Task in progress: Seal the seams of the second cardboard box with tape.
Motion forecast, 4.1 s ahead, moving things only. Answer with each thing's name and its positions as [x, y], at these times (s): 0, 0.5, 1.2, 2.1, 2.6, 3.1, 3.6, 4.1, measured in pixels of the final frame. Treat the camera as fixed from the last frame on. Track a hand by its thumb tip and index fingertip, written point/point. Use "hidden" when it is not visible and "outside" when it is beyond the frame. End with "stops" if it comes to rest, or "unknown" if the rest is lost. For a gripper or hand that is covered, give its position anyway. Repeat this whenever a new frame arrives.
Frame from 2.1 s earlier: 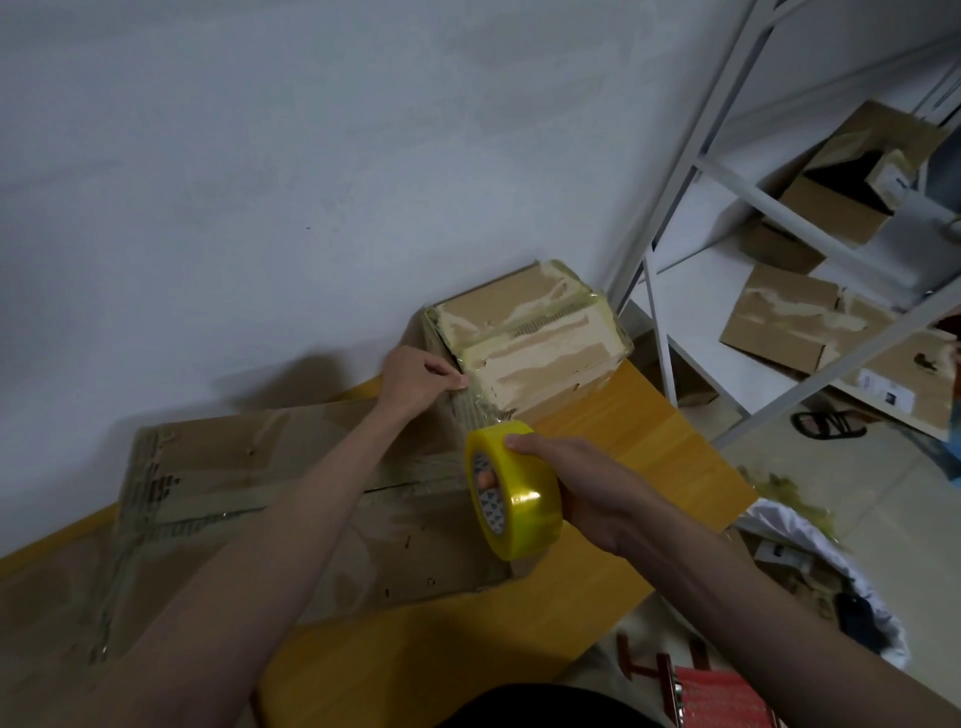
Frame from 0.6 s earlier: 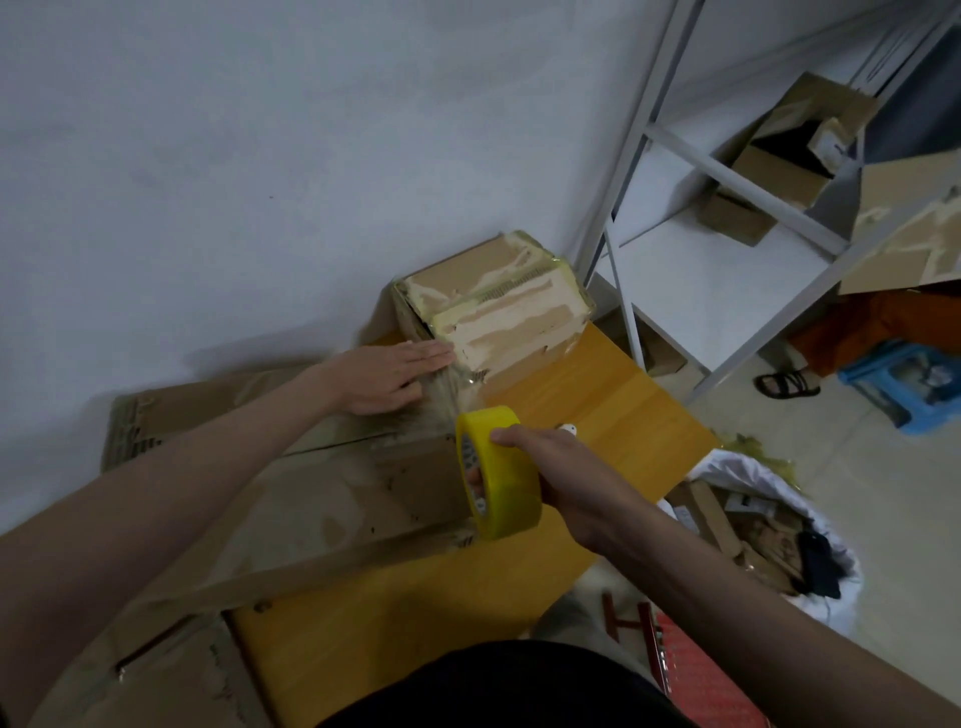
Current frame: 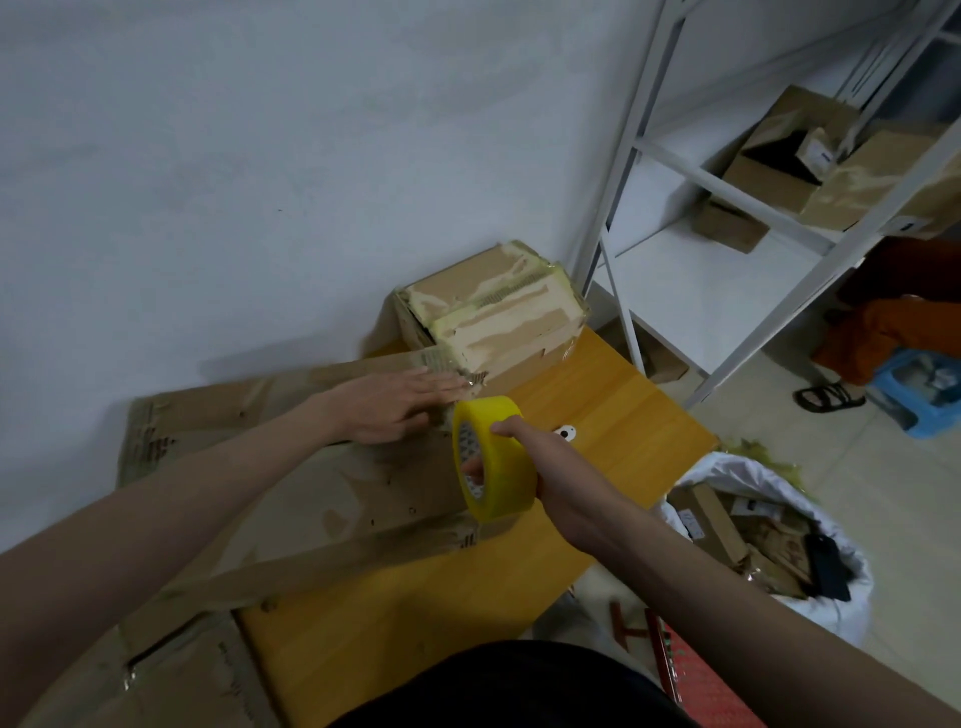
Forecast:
yellow tape roll: [493, 458] [509, 521] [515, 526] [542, 541] [515, 541] [504, 539] stops
left hand: [432, 414]/[466, 388] [436, 421]/[469, 382] [451, 524]/[477, 416] [479, 481]/[488, 405] [474, 477]/[498, 437] [469, 479]/[492, 435] [461, 480]/[482, 435] [454, 489]/[472, 431]
right hand: [491, 423]/[474, 436] [505, 473]/[481, 511] [507, 479]/[487, 504] [533, 484]/[520, 514] [511, 527]/[501, 533] [545, 479]/[537, 490] [569, 440]/[555, 437] [545, 416]/[551, 427]

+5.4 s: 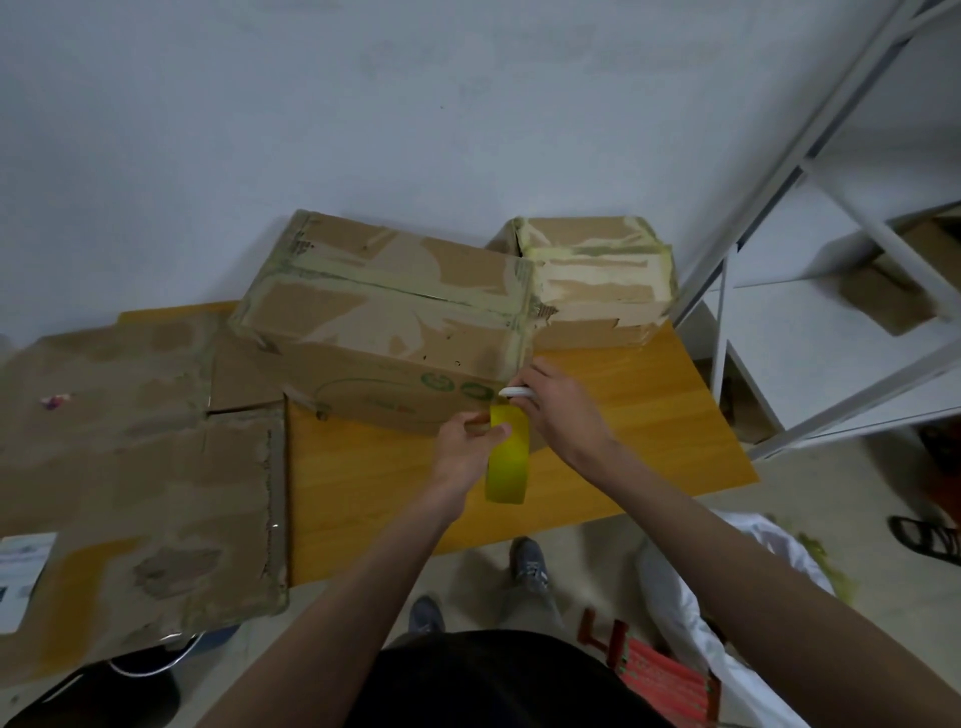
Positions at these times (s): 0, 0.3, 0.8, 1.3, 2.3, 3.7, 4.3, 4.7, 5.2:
yellow tape roll: [508, 453] [508, 452] [511, 446] [507, 444] [508, 456] [469, 496] [481, 475] stops
small white cutter: [515, 393] [516, 394] [579, 429] [565, 471] hidden [559, 468] stops
left hand: [509, 420]/[491, 413] [511, 418]/[495, 412] [513, 411]/[490, 402] [509, 409]/[486, 401] [502, 407]/[499, 404] [447, 469]/[424, 459] [477, 375]/[478, 364] [513, 391]/[506, 374] [523, 372]/[512, 366]
right hand: [514, 397]/[515, 392] [517, 395]/[522, 390] [585, 428]/[582, 426] [579, 466]/[571, 466] [512, 426]/[525, 410] [460, 493]/[462, 461] [492, 492]/[481, 486] [552, 363]/[543, 377] [522, 368]/[540, 368]

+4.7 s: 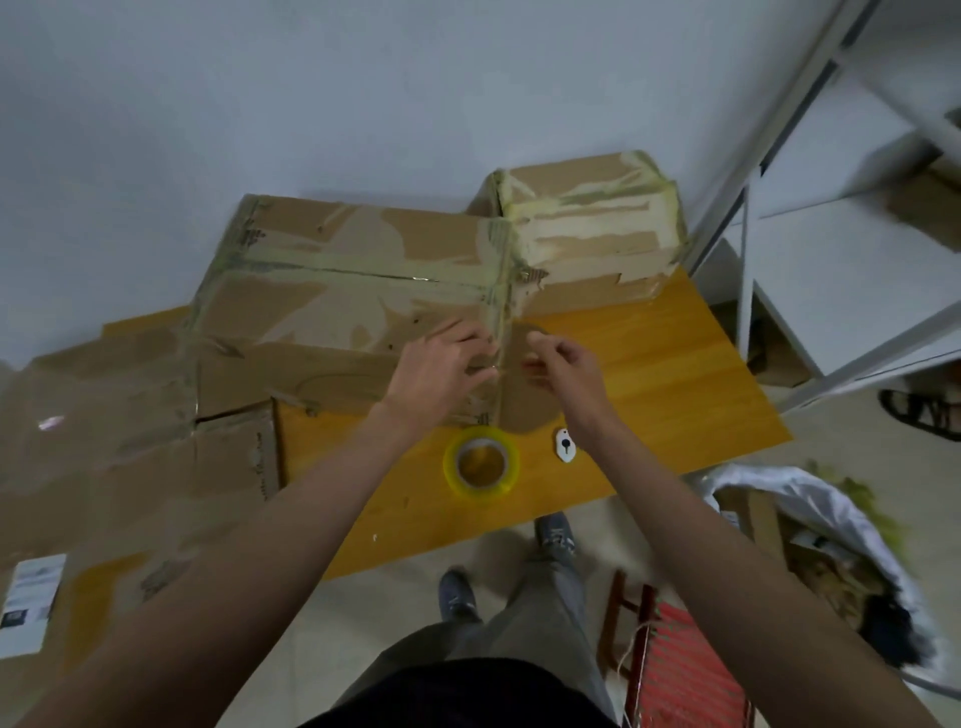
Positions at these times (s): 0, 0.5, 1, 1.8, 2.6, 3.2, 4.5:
large cardboard box: [354, 309] [354, 309] [354, 309] [354, 309] [354, 309] [354, 309] [344, 289]
left hand: [493, 376]/[483, 357] [502, 353]/[488, 349] [506, 362]/[499, 330] [497, 311]/[488, 264] [505, 229]/[503, 228] [481, 226]/[496, 228] [442, 229]/[436, 208]
right hand: [533, 339]/[526, 355] [502, 347]/[522, 346] [527, 344]/[503, 314] [517, 263]/[504, 277] [487, 293]/[494, 272] [481, 263]/[504, 245] [463, 335]/[497, 291]

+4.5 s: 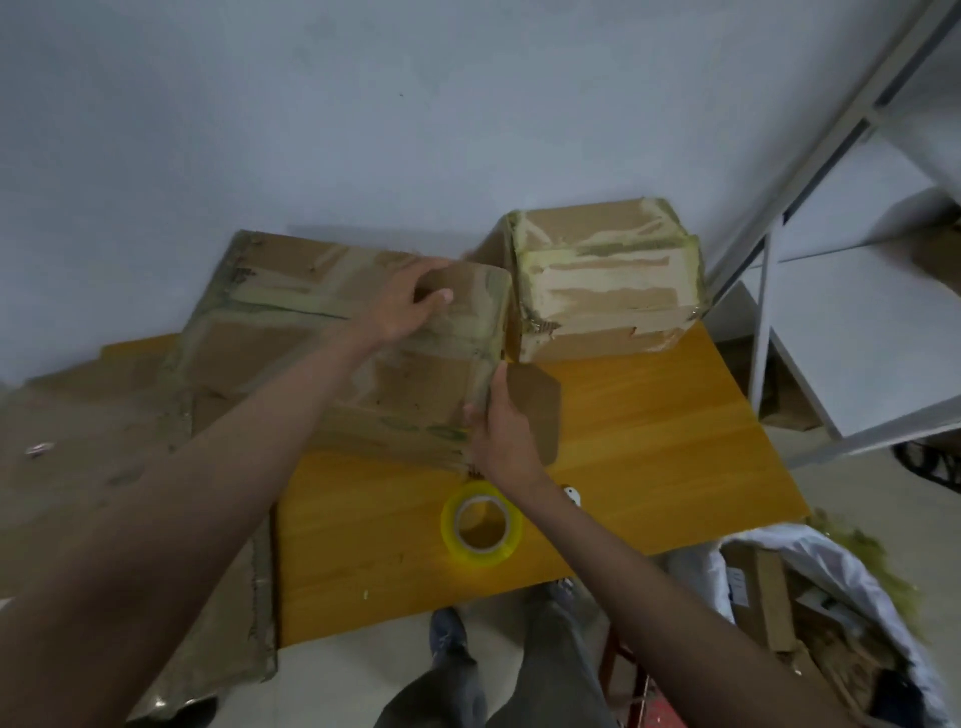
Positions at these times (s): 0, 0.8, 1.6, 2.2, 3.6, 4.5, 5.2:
yellow tape roll: [480, 524] [480, 524] [477, 524] [379, 501] [218, 471] [97, 490] [125, 383]
large cardboard box: [345, 348] [348, 359] [341, 389] stops
left hand: [451, 290]/[447, 264] [279, 395]/[211, 340] [371, 568]/[363, 531] [315, 519]/[312, 490] [157, 397]/[153, 402] [161, 355]/[131, 357] [216, 280]/[190, 274]
right hand: [468, 405]/[506, 357] [478, 322]/[493, 267] [487, 566]/[487, 537] [384, 539]/[401, 526] [188, 453]/[210, 456] [29, 476]/[50, 507] [81, 330]/[85, 360]

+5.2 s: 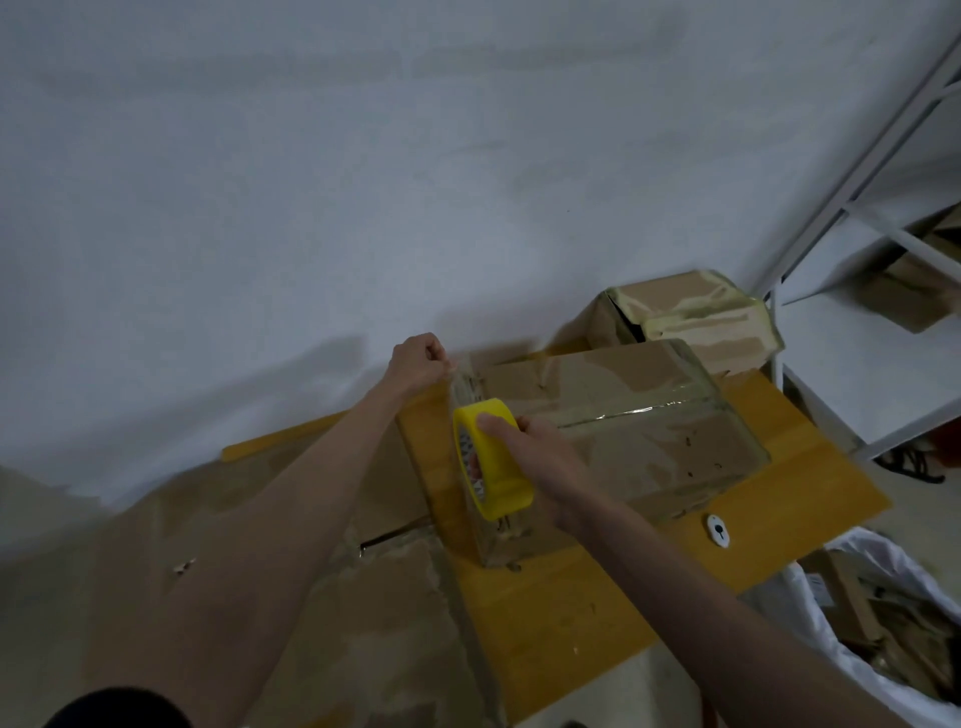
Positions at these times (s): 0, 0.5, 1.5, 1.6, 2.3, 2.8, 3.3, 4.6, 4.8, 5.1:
yellow tape roll: [493, 458] [488, 447] [479, 447] [491, 473] [493, 519] [530, 549] [568, 607] [557, 654] [548, 636] [539, 614]
left hand: [451, 366]/[441, 363] [450, 371]/[435, 371] [425, 400]/[463, 378] [419, 397]/[463, 377] [423, 441]/[476, 411] [421, 459]/[478, 421] [439, 497]/[488, 445] [478, 544]/[498, 463] [518, 576]/[516, 489] [540, 532]/[515, 466]
right hand: [482, 415]/[477, 441] [478, 401]/[474, 426] [474, 430]/[464, 445] [476, 441]/[468, 463] [480, 481]/[468, 515] [517, 502]/[516, 535] [548, 544]/[554, 587] [536, 622]/[545, 636] [529, 610]/[542, 598] [520, 585]/[522, 582]

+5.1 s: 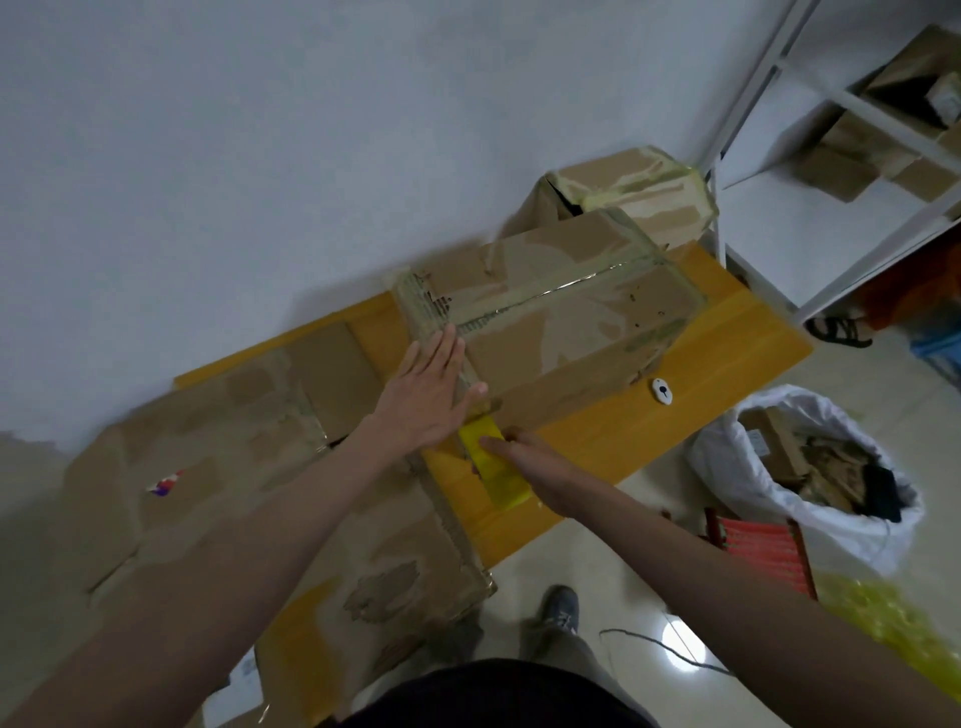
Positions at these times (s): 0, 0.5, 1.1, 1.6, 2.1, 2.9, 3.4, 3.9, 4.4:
small white cutter: [661, 390] [661, 390] [658, 386] [615, 445] [508, 373] [475, 388] [495, 384] [494, 408] [484, 418]
left hand: [484, 384]/[458, 334] [482, 371]/[455, 331] [471, 365]/[451, 330] [471, 366]/[452, 331] [443, 367]/[448, 324] [500, 432]/[447, 432] [494, 441]/[446, 439] stops
right hand: [468, 427]/[476, 437] [591, 412]/[586, 418] [663, 407]/[649, 389] [609, 438]/[601, 433] [512, 352]/[509, 360] [475, 386]/[462, 381] [504, 382]/[477, 380] [492, 414]/[483, 411] [481, 421]/[466, 413]

